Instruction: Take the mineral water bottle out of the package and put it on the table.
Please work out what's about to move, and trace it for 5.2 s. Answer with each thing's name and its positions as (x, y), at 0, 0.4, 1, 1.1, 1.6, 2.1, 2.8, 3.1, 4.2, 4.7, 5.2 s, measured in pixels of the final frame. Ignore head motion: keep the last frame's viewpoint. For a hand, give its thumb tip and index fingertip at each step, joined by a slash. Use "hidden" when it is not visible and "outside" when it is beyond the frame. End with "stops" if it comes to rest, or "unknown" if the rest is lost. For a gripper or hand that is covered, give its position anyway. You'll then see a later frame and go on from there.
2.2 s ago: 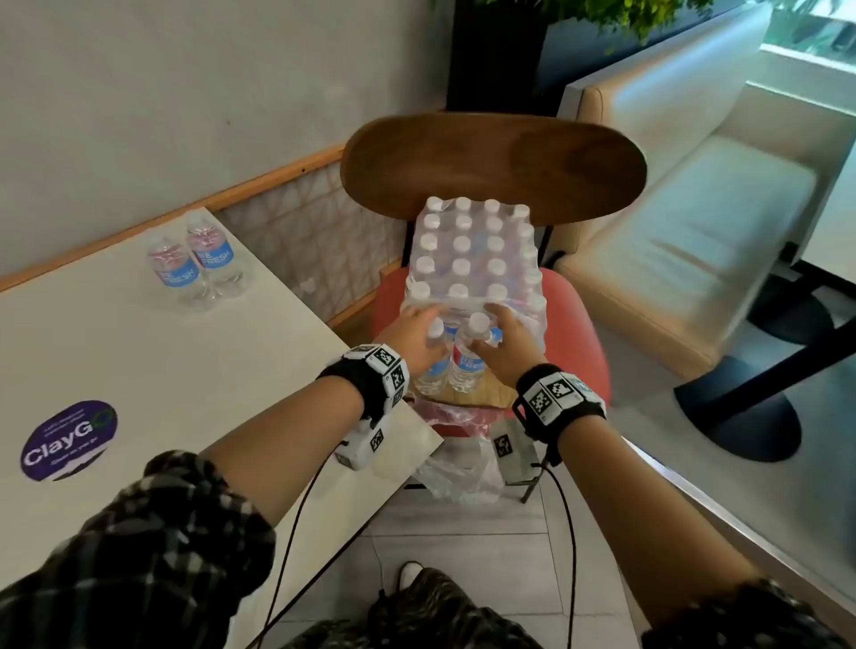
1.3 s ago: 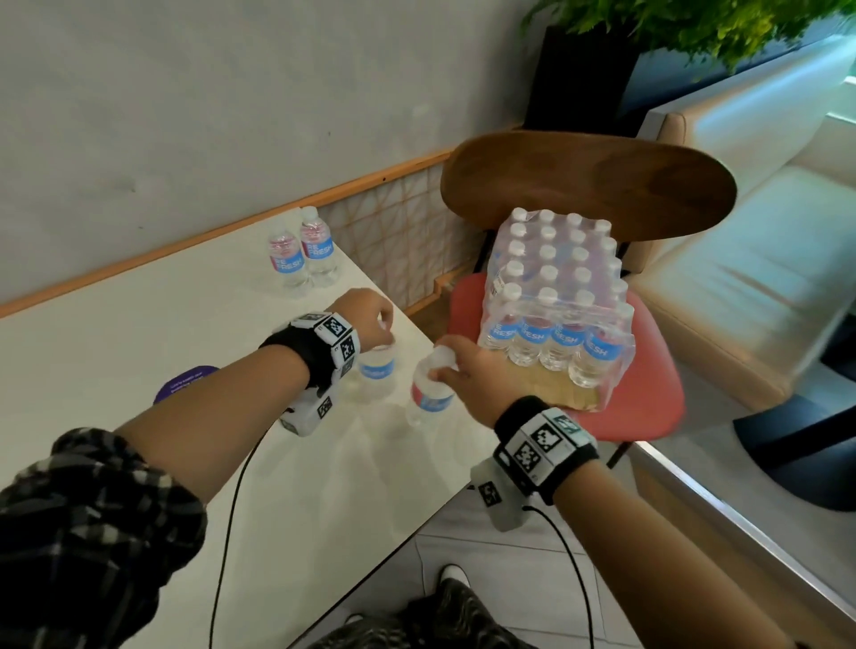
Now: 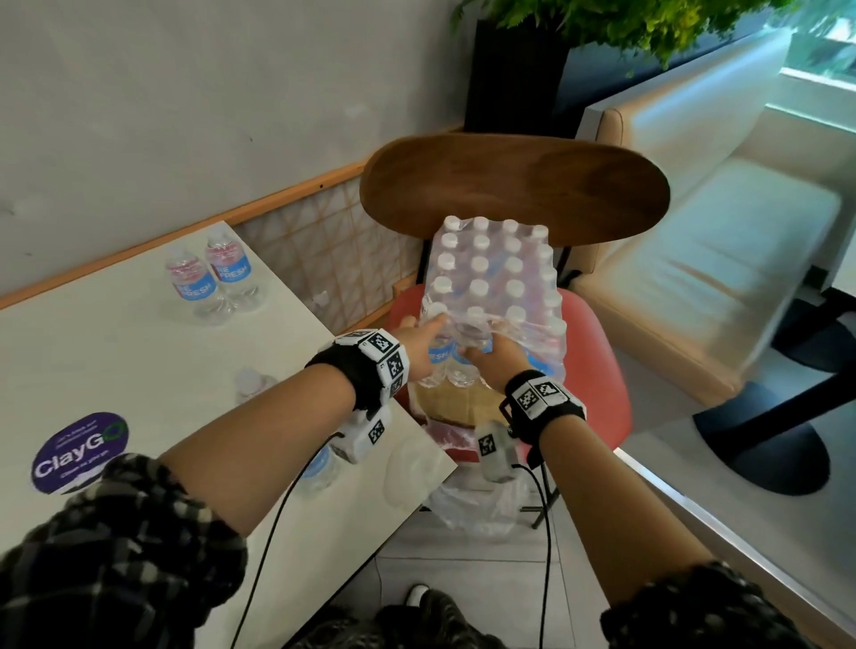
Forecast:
small clear water bottle: (464, 359) (438, 386) (409, 390) (408, 389) (349, 389) (306, 408) hidden hidden (307, 405) stops
small clear water bottle: (430, 346) (432, 343) (435, 340) (438, 343) (440, 379) (345, 435) (344, 448) stops
small clear water bottle: hidden hidden hidden hidden hidden (497, 352) (506, 349) (490, 357) (450, 402) (379, 456) (351, 431)
small clear water bottle: hidden hidden hidden hidden hidden (543, 355) (543, 355) (543, 355) (532, 350) (428, 431) (374, 486)
left hand: (428, 367)/(448, 316) (451, 394)/(460, 354) (391, 387)/(396, 372) (386, 386)/(395, 370) (351, 368)/(354, 354) (323, 373)/(331, 355) (450, 355)/(471, 331) (459, 352)/(475, 320) (465, 378)/(458, 363) (394, 429)/(403, 406) (351, 423)/(361, 365)
right hand: (462, 349)/(466, 349) (448, 371)/(444, 345) (443, 346)/(446, 332) (440, 343)/(444, 332) (433, 384)/(426, 367) (327, 439)/(319, 406) (484, 366)/(491, 357) (479, 340)/(488, 332) (504, 359)/(515, 367) (424, 454)/(435, 410) (362, 521)/(392, 429)

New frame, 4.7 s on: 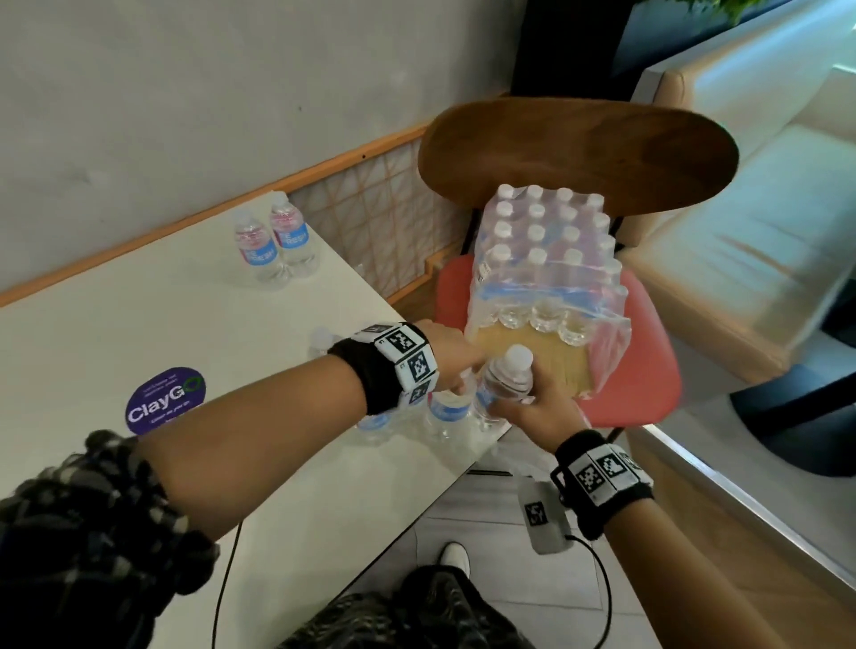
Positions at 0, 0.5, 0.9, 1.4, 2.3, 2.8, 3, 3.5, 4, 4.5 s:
small clear water bottle: (389, 357) (389, 357) (364, 352) (352, 341) hidden hidden (277, 347) stops
small clear water bottle: (405, 405) (405, 405) (405, 405) (355, 407) (285, 410) hidden hidden hidden hidden hidden
small clear water bottle: (449, 408) (421, 386) (401, 369) (386, 364) (341, 326) stops
small clear water bottle: (503, 384) (449, 435) (423, 422) (387, 407) (336, 432) stops
small clear water bottle: hidden hidden hidden hidden hidden hidden (536, 273) (513, 323) (495, 331) (465, 341)
small clear water bottle: hidden hidden hidden hidden hidden hidden hidden hidden (542, 297) (508, 337)
left hand: (464, 384)/(469, 364) (427, 376)/(429, 324) (382, 349)/(381, 319) (351, 366)/(353, 298) (380, 320)/(397, 286) (496, 307)/(504, 253) (496, 315)/(507, 318) (522, 316)/(531, 287) (498, 331)/(485, 307) (451, 324)/(445, 306)
right hand: (489, 410)/(499, 370) (434, 467)/(456, 386) (401, 458)/(421, 373) (362, 443)/(406, 357) (385, 434)/(400, 386) (512, 322)/(528, 307) (537, 291)/(537, 289) (525, 315)/(527, 296) (530, 324)/(537, 304) (498, 340)/(505, 310)

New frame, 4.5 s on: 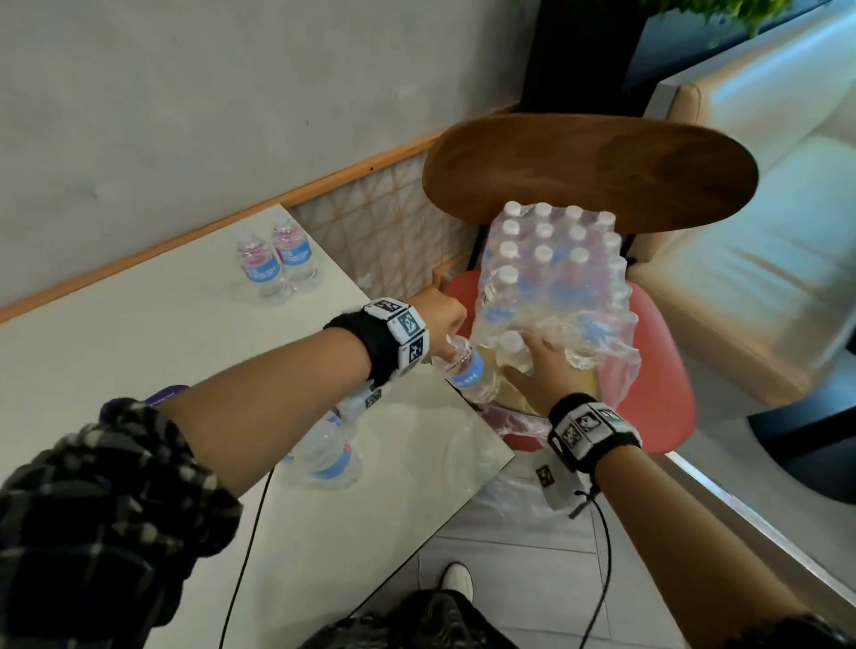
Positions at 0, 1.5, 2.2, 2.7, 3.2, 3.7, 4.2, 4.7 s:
small clear water bottle: (467, 371) hidden hidden hidden hidden (358, 394) (358, 394) hidden
small clear water bottle: (514, 361) (354, 444) stops
small clear water bottle: hidden hidden (553, 331) (499, 368) (494, 370) (457, 362) (403, 378) (406, 392)
small clear water bottle: hidden hidden (509, 285) (509, 285) (520, 308) (500, 381) (387, 430) (390, 431)
left hand: (453, 351)/(446, 333) (523, 354)/(523, 312) (518, 335)/(548, 305) (496, 343)/(493, 342) (490, 361)/(490, 343) (442, 356)/(437, 329) (386, 366)/(407, 356) (479, 355)/(484, 351)
right hand: (502, 366)/(510, 334) (533, 356)/(562, 336) (534, 331)/(550, 318) (529, 319)/(520, 324) (515, 316)/(524, 292) (491, 374)/(496, 348) (372, 431)/(374, 396) (512, 363)/(520, 356)

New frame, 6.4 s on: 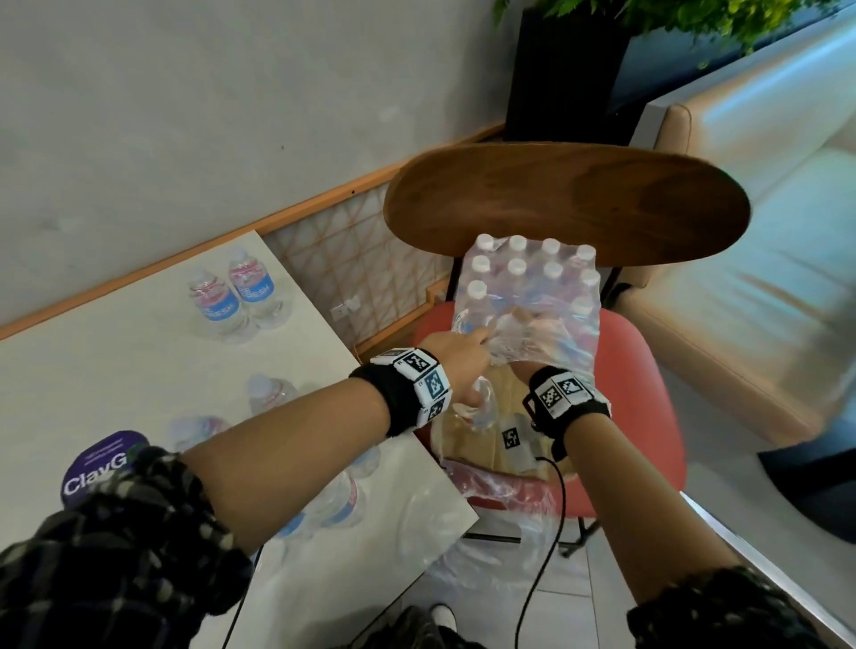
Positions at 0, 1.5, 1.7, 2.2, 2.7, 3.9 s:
small clear water bottle: (475, 401) (334, 432) stops
small clear water bottle: (515, 335) (310, 565) (310, 557) (261, 572) (170, 609) outside
left hand: (477, 396)/(459, 372) (276, 578)/(294, 513) (257, 592)/(290, 523) (167, 582)/(204, 476) (122, 603)/(152, 491) outside/(15, 495)
right hand: (512, 351)/(506, 326) (317, 586)/(351, 504) (297, 589)/(345, 503) (253, 602)/(336, 500) (159, 629)/(244, 540) outside/(97, 517)

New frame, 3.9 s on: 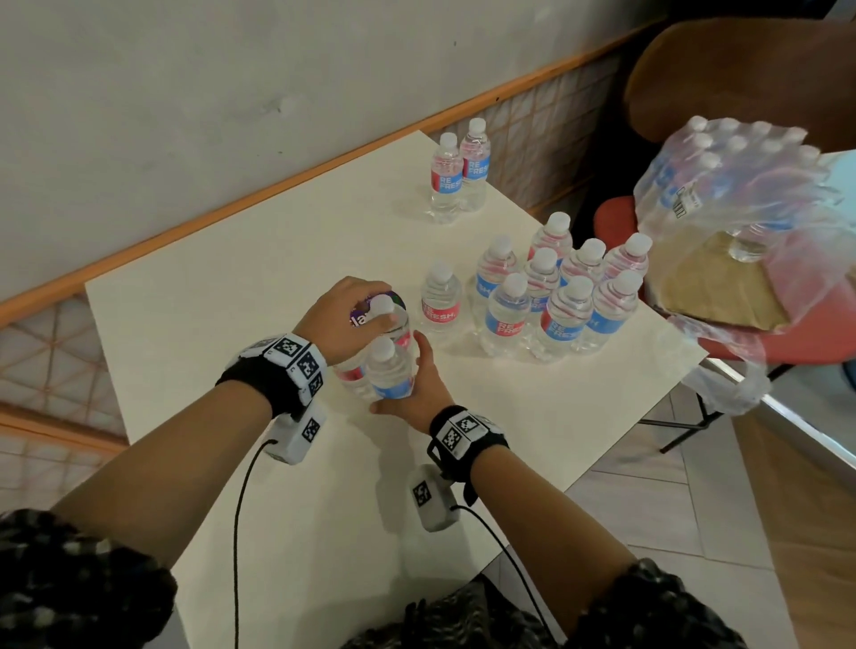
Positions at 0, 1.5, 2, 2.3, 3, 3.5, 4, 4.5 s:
small clear water bottle: (389, 371) (381, 360) (381, 360) (381, 360) (381, 360) (372, 370) (370, 368) (348, 347)
left hand: (397, 318)/(394, 293) (557, 339)/(528, 321) (490, 445)/(469, 414) (448, 438)/(432, 406) (333, 350)/(328, 320) (273, 318)/(297, 322) (260, 333)/(283, 350) (249, 316)/(263, 330)
right hand: (360, 409)/(414, 332) (591, 336)/(589, 317) (588, 320)/(619, 305) (481, 445)/(480, 386) (379, 472)/(437, 387) (328, 432)/(404, 371) (387, 377)/(362, 401) (345, 372)/(341, 397)

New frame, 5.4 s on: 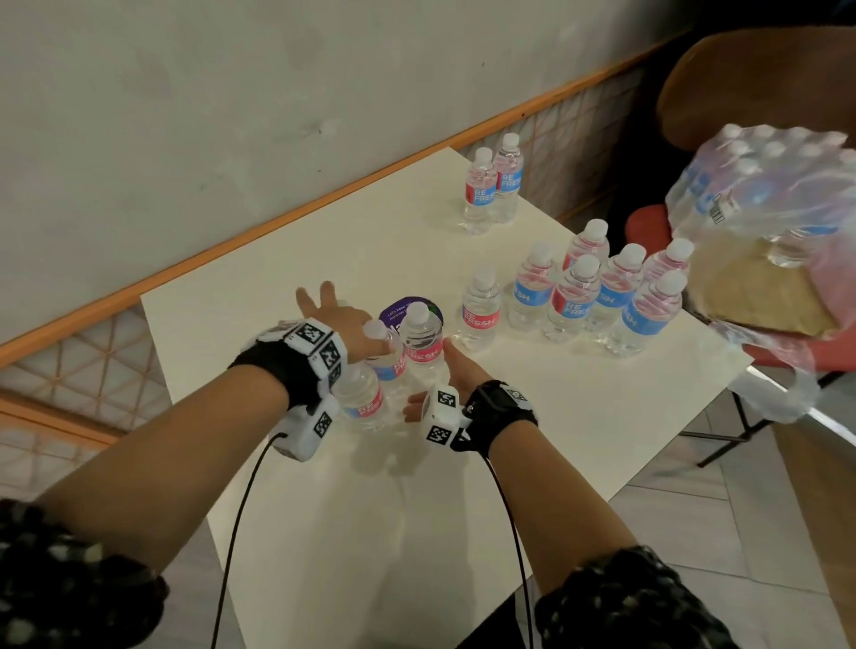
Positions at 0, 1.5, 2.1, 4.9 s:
small clear water bottle: (384, 351) (339, 361) hidden hidden
left hand: (398, 346)/(370, 329) (287, 294)/(271, 295) (499, 300)/(498, 260) (409, 367)/(421, 365)
right hand: (441, 330)/(411, 374) (384, 347)/(377, 383) (557, 312)/(555, 310) unknown

